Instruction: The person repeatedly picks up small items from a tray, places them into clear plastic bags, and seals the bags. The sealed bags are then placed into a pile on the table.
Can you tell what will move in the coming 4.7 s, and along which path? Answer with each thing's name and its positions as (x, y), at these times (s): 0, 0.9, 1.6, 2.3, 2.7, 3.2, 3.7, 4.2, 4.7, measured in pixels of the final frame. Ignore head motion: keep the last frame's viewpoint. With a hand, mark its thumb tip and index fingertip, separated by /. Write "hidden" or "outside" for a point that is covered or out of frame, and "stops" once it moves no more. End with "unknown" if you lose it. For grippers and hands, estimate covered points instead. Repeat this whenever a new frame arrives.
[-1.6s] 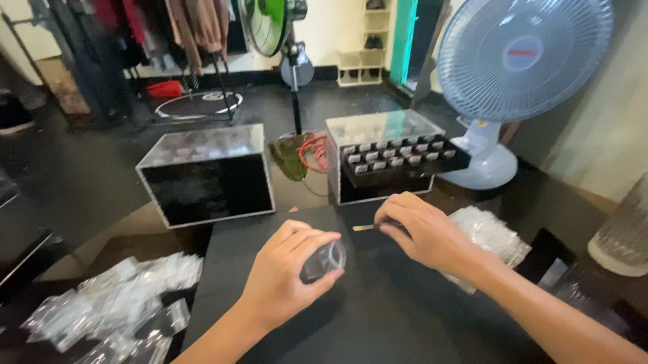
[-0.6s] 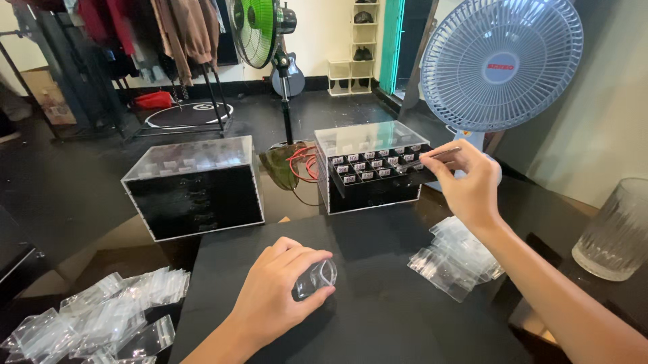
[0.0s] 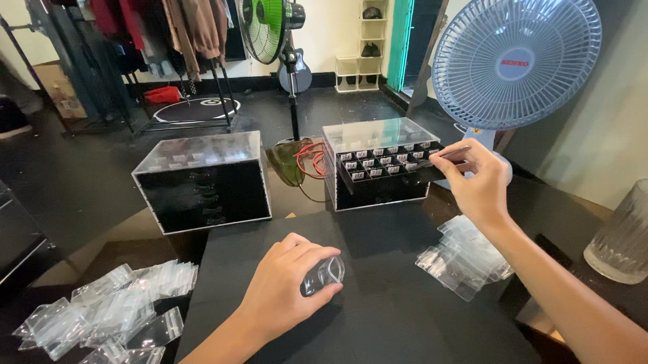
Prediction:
metal tweezers: (443, 157) (442, 160) (381, 211) (364, 255) (372, 253) (386, 250) stops
small clear zip bag: (322, 275) (322, 277) (318, 270) (314, 281) (323, 287) (339, 289) (341, 288) (349, 293) (458, 241)
left hand: (339, 287)/(338, 256) (339, 291)/(338, 260) (341, 283)/(332, 252) (340, 279)/(319, 261) (349, 291)/(320, 271) (335, 268)/(333, 277) (332, 272)/(333, 279) (342, 276)/(334, 287) (326, 275)/(321, 282)
right hand: (434, 156)/(438, 159) (429, 161)/(434, 164) (385, 208)/(391, 204) (371, 250)/(360, 241) (345, 277)/(342, 283) (347, 271)/(351, 279) (348, 274)/(348, 275) (346, 273)/(350, 277) (442, 231)/(449, 233)

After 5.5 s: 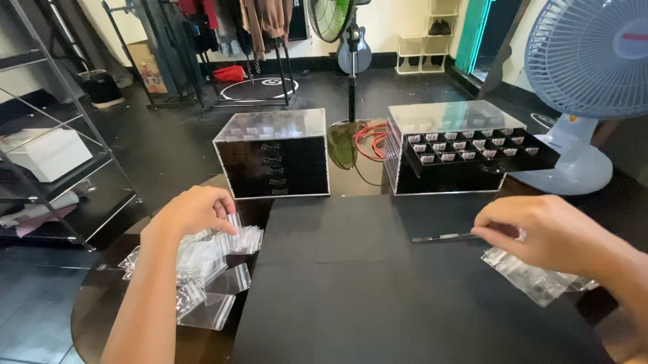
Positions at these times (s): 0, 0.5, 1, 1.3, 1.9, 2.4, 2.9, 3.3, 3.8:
metal tweezers: (446, 238) (446, 238) (446, 238) (446, 238) hidden hidden (439, 234) (559, 124) (541, 140)
small clear zip bag: (229, 226) (333, 240) (403, 263) (405, 271) (402, 258) (404, 263) (386, 248) (388, 253) (389, 256)
left hand: (234, 234)/(229, 219) (344, 229)/(341, 217) (406, 257)/(419, 255) (397, 249)/(403, 267) (426, 278)/(414, 234) (418, 266)/(412, 244) (398, 255)/(396, 231) (403, 261)/(400, 237) (403, 264)/(401, 240)
right hand: (478, 237)/(483, 238) (439, 246)/(432, 252) (417, 260)/(416, 275) (415, 266)/(423, 280) (415, 256)/(428, 267) (421, 256)/(440, 268) (442, 233)/(440, 234) (552, 128)/(559, 125) (532, 138)/(536, 139)

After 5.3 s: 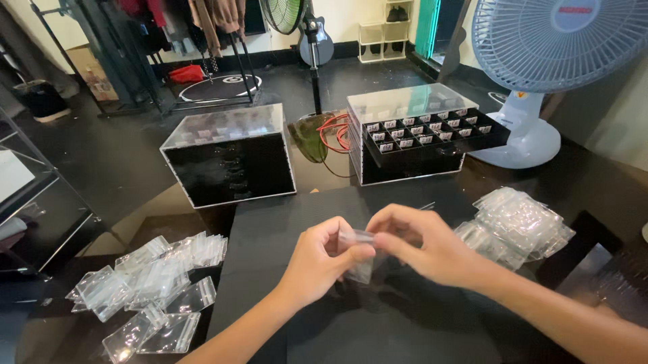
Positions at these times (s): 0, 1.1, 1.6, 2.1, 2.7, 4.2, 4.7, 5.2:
metal tweezers: (423, 207) (423, 207) (423, 207) (423, 207) (423, 207) (423, 207) (423, 207) (395, 222)
small clear zip bag: (358, 256) (377, 262) (383, 261) (410, 248) (499, 200) hidden hidden hidden
small clear zip bag: hidden hidden hidden hidden (187, 247) (372, 271) (360, 261) (344, 247)
left hand: (374, 249)/(344, 254) (370, 242)/(371, 244) (371, 243)/(373, 246) (369, 241)/(369, 225) (191, 253)/(194, 237) (369, 267)/(366, 271) (373, 269)/(371, 239) (356, 258)/(355, 233)
right hand: (376, 236)/(370, 237) (380, 238)/(383, 247) (381, 240)/(380, 242) (405, 230)/(411, 233) (488, 195)/(485, 183) (380, 265)/(384, 276) (383, 254)/(399, 265) (401, 225)/(393, 219)

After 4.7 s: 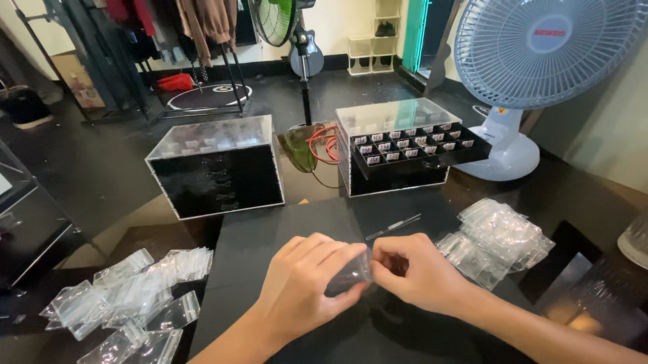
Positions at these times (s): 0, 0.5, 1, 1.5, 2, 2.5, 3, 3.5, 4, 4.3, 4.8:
metal tweezers: (393, 226) (385, 233) (470, 132) (460, 141) (458, 144) (465, 137) (383, 215) (390, 233) (408, 235) stops
small clear zip bag: (350, 273) (335, 258) (333, 258) (336, 263) (336, 263) (336, 260) (331, 255) (325, 261) (344, 274) (354, 271) (358, 276)
left hand: (363, 280)/(361, 251) (347, 269)/(346, 244) (346, 268)/(345, 244) (349, 271)/(348, 247) (349, 273)/(348, 248) (348, 273)/(347, 247) (348, 268)/(338, 243) (347, 265)/(323, 238) (364, 280)/(342, 246) (348, 255)/(345, 261) (349, 255)/(350, 261)
right hand: (373, 266)/(389, 276) (391, 235)/(383, 230) (465, 137)/(468, 135) (454, 143)/(454, 145) (456, 145)/(455, 146) (469, 135)/(467, 138) (389, 211)/(388, 210) (402, 234)/(394, 230) (358, 253)/(360, 258) stops

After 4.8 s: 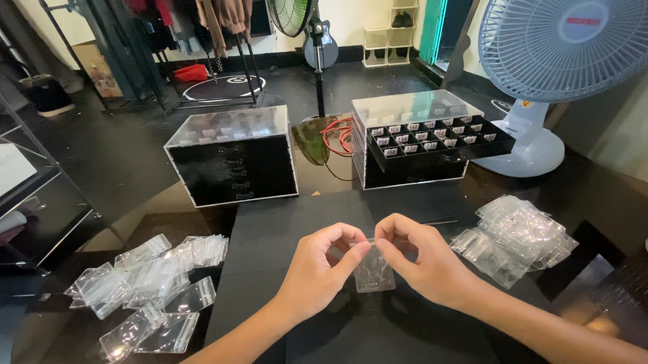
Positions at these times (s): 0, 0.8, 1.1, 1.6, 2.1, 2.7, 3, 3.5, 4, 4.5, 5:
small clear zip bag: (374, 267) (379, 259) (376, 265) (376, 268) (521, 212) hidden hidden hidden hidden hidden hidden
small clear zip bag: hidden hidden hidden hidden hidden (195, 249) (189, 239) (184, 221) (180, 208) (360, 266) (364, 289)
left hand: (366, 246)/(367, 252) (364, 245)/(369, 248) (364, 248)/(371, 251) (370, 253)/(372, 256) (311, 224)/(315, 216) (203, 251)/(198, 244) (199, 236)/(193, 237) (180, 204)/(176, 205) (192, 201)/(198, 202) (369, 251)/(372, 249) (365, 264)/(369, 273)
right hand: (377, 242)/(381, 251) (380, 241)/(384, 248) (380, 245)/(379, 252) (380, 249)/(383, 254) (517, 197)/(521, 205) (462, 224)/(462, 229) (450, 230)/(443, 226) (446, 233)/(439, 231) (441, 233)/(434, 232) (378, 264)/(379, 274) (382, 273)/(389, 283)

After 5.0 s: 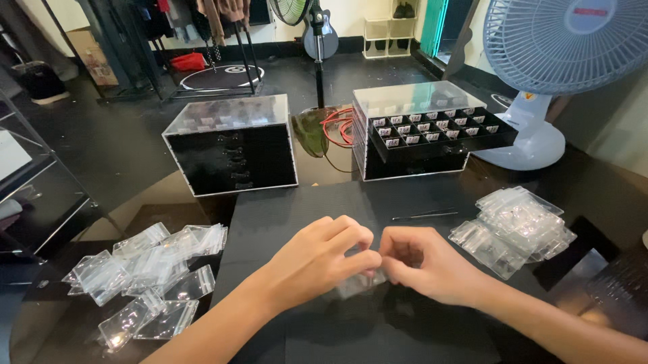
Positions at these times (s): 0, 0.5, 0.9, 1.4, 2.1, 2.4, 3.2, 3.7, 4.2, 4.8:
metal tweezers: (424, 214) (424, 214) (424, 214) (417, 216) (530, 95) (502, 116) (492, 123) (494, 122) stops
small clear zip bag: (362, 278) (371, 276) (370, 264) (348, 247) stops
left hand: (364, 253)/(367, 262) (384, 273)/(379, 260) (386, 279)/(381, 241) (369, 255)/(357, 230) (366, 260)/(354, 232) (365, 259)/(354, 232) (369, 263)/(360, 234) stops
right hand: (380, 262)/(387, 272) (376, 261)/(389, 273) (377, 257)/(401, 264) (414, 216)/(410, 211) (536, 89)/(545, 92) (509, 107)/(516, 114) (492, 119)/(499, 126) (492, 119)/(502, 128) (500, 113)/(509, 121) (502, 114)/(511, 123)

